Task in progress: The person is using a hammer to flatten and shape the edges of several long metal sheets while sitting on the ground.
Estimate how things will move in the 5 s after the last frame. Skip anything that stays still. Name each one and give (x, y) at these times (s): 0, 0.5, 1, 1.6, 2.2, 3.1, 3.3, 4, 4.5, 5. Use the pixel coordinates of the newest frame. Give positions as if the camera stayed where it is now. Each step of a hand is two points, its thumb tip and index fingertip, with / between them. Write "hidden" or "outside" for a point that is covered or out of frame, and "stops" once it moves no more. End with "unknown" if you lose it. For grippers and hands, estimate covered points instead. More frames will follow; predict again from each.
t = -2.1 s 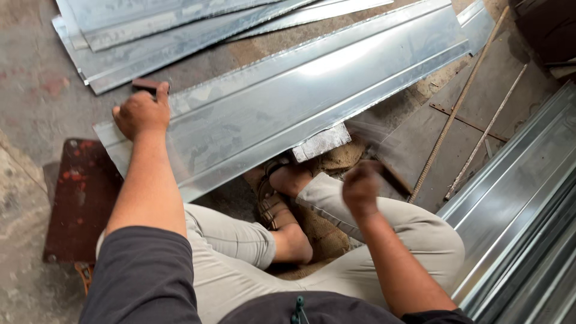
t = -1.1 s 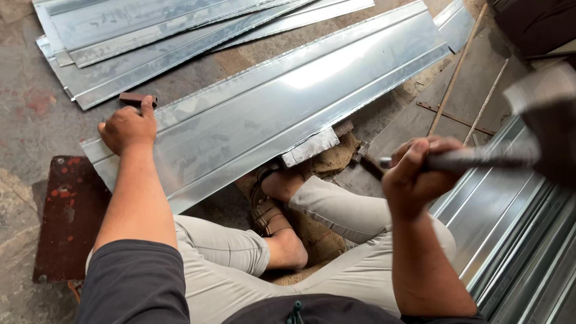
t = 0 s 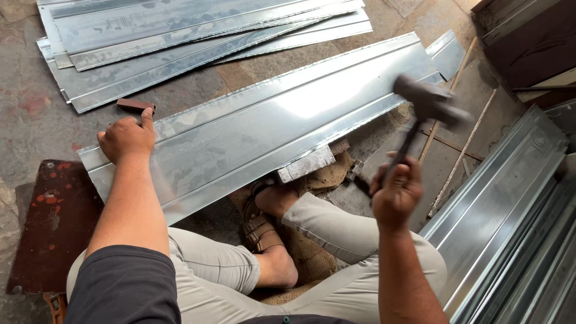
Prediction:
long galvanized metal sheet: (275, 124) (275, 126) (272, 128) (268, 128) (268, 126) (261, 126) (256, 133) stops
dark ball-peen hammer: (417, 126) (380, 127) (360, 136) (363, 126) (372, 112) (312, 167) (348, 135) (414, 137) (344, 146) (349, 150)
right hand: (400, 172)/(387, 164) (376, 172)/(365, 174) (357, 171)/(353, 167) (362, 167)/(359, 158) (370, 161)/(365, 154) (322, 187)/(325, 184) (350, 177)/(346, 172) (378, 185)/(374, 175) (342, 193)/(342, 180) (340, 192)/(337, 184)

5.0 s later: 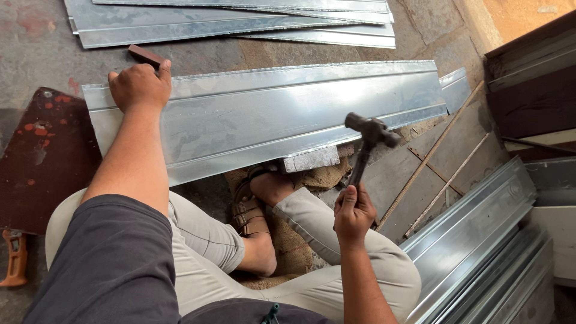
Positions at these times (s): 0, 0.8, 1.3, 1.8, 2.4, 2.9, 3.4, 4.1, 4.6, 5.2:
long galvanized metal sheet: (272, 113) (271, 113) (292, 110) (306, 113) (345, 120) (336, 102) (331, 99) (324, 100) (325, 100) (335, 105)
dark ball-peen hammer: (364, 151) (333, 158) (321, 162) (332, 160) (421, 187) (412, 179) (506, 203) (506, 191) (518, 197) (489, 196)
left hand: (168, 61)/(152, 92) (163, 61)/(146, 86) (187, 65)/(165, 79) (232, 88)/(214, 76) (247, 178)/(275, 154) (221, 146)/(253, 133) (236, 150)/(263, 137) (238, 152)/(265, 137) (238, 152)/(266, 138) (244, 156)/(270, 142)
right hand: (346, 190)/(343, 182) (330, 190)/(334, 185) (325, 192)/(328, 187) (331, 185)/(330, 192) (394, 206)/(387, 205) (385, 194)/(389, 190) (570, 249)/(542, 219) (408, 152)/(420, 143) (458, 173)/(468, 172) (404, 166)/(415, 153)

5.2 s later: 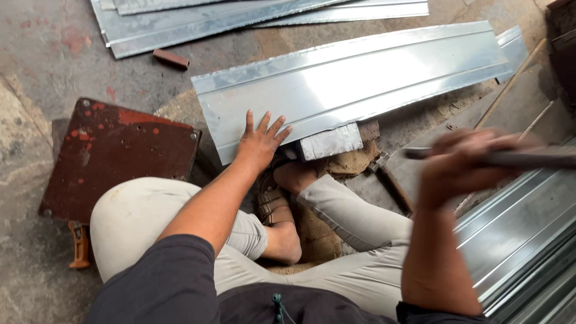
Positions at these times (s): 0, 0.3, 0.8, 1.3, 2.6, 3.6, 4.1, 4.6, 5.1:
dark ball-peen hammer: (522, 159) (395, 92) (353, 129) (332, 142) (351, 136) (384, 154) (411, 166) (500, 166) (503, 130)
left hand: (266, 141)/(290, 126) (265, 139)/(289, 123) (265, 141)/(289, 125) (267, 139)/(290, 123) (263, 142)/(282, 123) (258, 143)/(279, 131) (249, 142)/(276, 131) (243, 139)/(274, 128) (241, 138)/(272, 127)
right hand: (425, 137)/(435, 121) (392, 139)/(393, 134) (355, 163)/(360, 155) (349, 160)/(353, 159) (345, 154)/(343, 160) (358, 165)/(354, 162) (359, 162)/(357, 155) (409, 169)/(408, 154) (438, 165)/(441, 141)

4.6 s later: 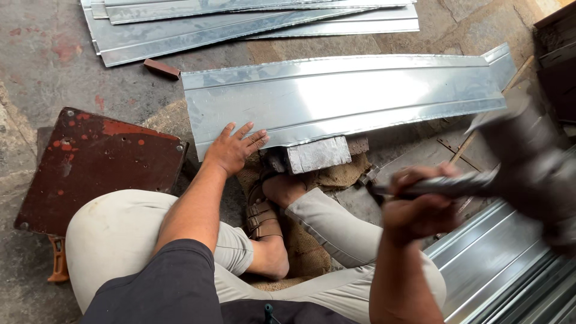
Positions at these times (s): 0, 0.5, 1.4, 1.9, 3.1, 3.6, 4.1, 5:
dark ball-peen hammer: (486, 183) (488, 148) (345, 142) (340, 147) (357, 142) (349, 146) (366, 144) (364, 147)
left hand: (237, 148)/(268, 137) (235, 146)/(266, 136) (230, 146)/(264, 138) (225, 143)/(260, 134) (218, 143)/(255, 137) (218, 140)/(256, 134) (233, 151)/(250, 130) (202, 92)/(189, 106)
right hand: (398, 183)/(397, 168) (424, 181)/(428, 156) (344, 166)/(350, 162) (360, 169)/(358, 166) (356, 166)/(357, 161) (365, 165)/(366, 160) (359, 166)/(361, 165) (361, 163)/(355, 170)

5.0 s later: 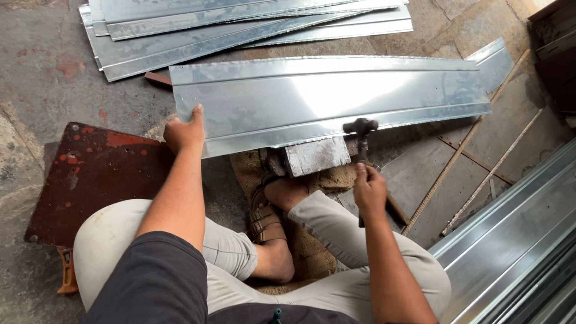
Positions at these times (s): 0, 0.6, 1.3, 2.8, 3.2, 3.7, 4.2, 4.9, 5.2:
long galvanized metal sheet: (330, 96) (333, 90) (336, 94) (335, 98) (336, 100) (343, 95) (348, 102) (359, 90) (366, 91)
dark ball-peen hammer: (362, 146) (367, 146) (331, 137) (342, 146) (344, 147) (331, 151) (342, 151) (362, 147) (391, 141)
left hand: (200, 104)/(189, 118) (204, 102)/(187, 122) (203, 97)/(187, 114) (193, 99)/(179, 120) (194, 99)/(179, 118) (199, 101)/(184, 117) (217, 128)/(202, 137) (269, 126)/(237, 126) (277, 125)/(245, 125)
right hand: (360, 163)/(354, 169) (361, 164)/(359, 157) (335, 158)/(340, 149) (347, 159)/(351, 155) (343, 161)/(349, 156) (334, 167)/(333, 167) (340, 169)/(343, 169) (358, 163)/(353, 164) (384, 162)/(379, 163)

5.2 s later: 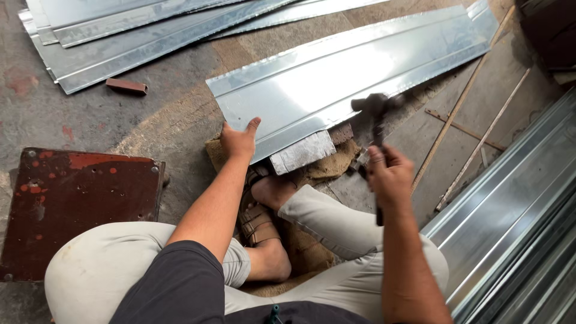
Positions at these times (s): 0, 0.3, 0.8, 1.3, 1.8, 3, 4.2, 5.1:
dark ball-peen hammer: (378, 126) (532, 184) (414, 110) (348, 128) (324, 146) (326, 144) (370, 126) (388, 137)
left hand: (260, 118)/(228, 121) (264, 118)/(234, 121) (261, 119)/(235, 119) (264, 119)/(235, 120) (266, 117)/(238, 120) (266, 119)/(247, 121) (263, 120)/(243, 125) (258, 124)/(241, 125)
right hand: (373, 148)/(367, 150) (522, 153)/(509, 140) (405, 148)/(409, 137) (355, 150)/(352, 149) (333, 157)/(331, 155) (334, 170)/(332, 172) (370, 163)/(363, 164) (377, 160)/(376, 153)

